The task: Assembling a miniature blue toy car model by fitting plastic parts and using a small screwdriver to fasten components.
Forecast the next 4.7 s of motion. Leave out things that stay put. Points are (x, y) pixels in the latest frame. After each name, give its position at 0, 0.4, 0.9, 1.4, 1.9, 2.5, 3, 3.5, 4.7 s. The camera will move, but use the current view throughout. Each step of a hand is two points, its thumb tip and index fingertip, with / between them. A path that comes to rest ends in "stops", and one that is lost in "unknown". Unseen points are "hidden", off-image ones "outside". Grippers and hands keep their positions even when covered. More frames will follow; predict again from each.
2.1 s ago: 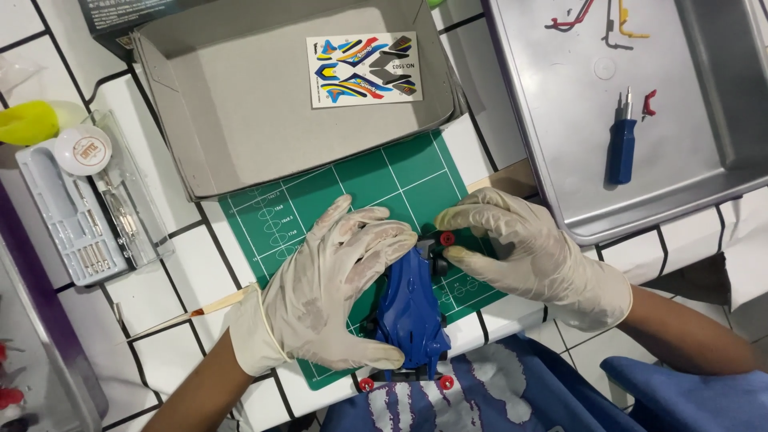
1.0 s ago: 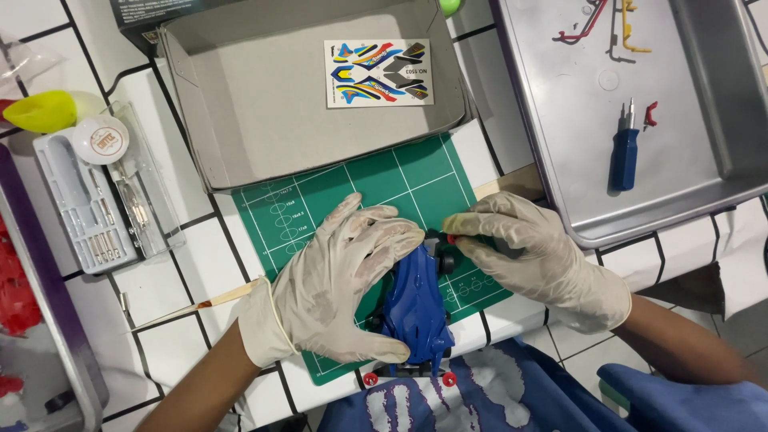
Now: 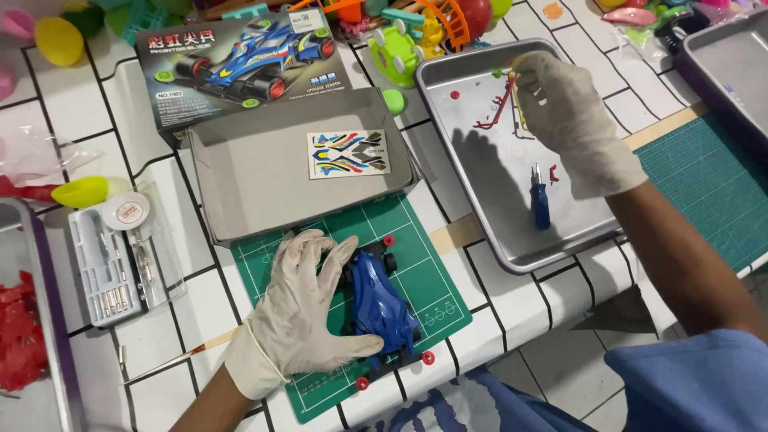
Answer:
left hand: (381, 346)/(354, 239) (381, 352)/(355, 242) (373, 363)/(362, 249) (372, 360)/(375, 258) stops
right hand: (521, 96)/(508, 75) (495, 112)/(486, 102) (480, 111)/(471, 85) (418, 262)/(423, 226) (423, 257)/(429, 230) (419, 259)/(424, 234) (418, 257)/(422, 237) stops

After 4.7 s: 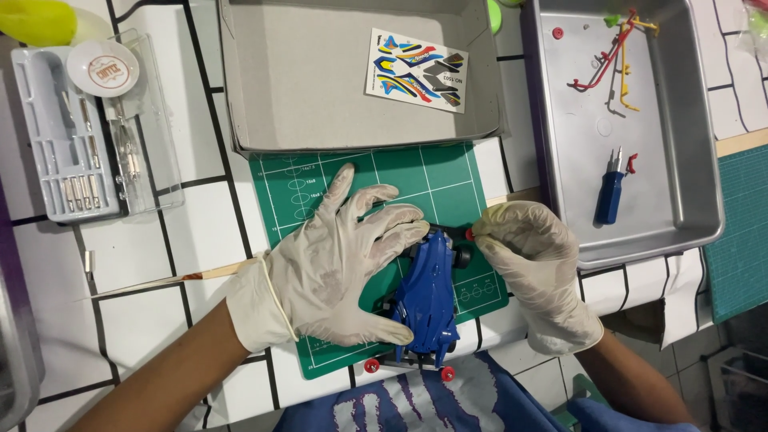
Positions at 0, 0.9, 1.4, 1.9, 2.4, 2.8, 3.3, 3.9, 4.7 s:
right hand: (481, 241)/(495, 220) (478, 241)/(494, 220) (479, 238)/(487, 230) (479, 236)/(483, 235) (477, 233)/(487, 228) (474, 238)/(464, 231) (479, 233)/(462, 227) (480, 238)/(473, 236) (481, 240)/(472, 237)

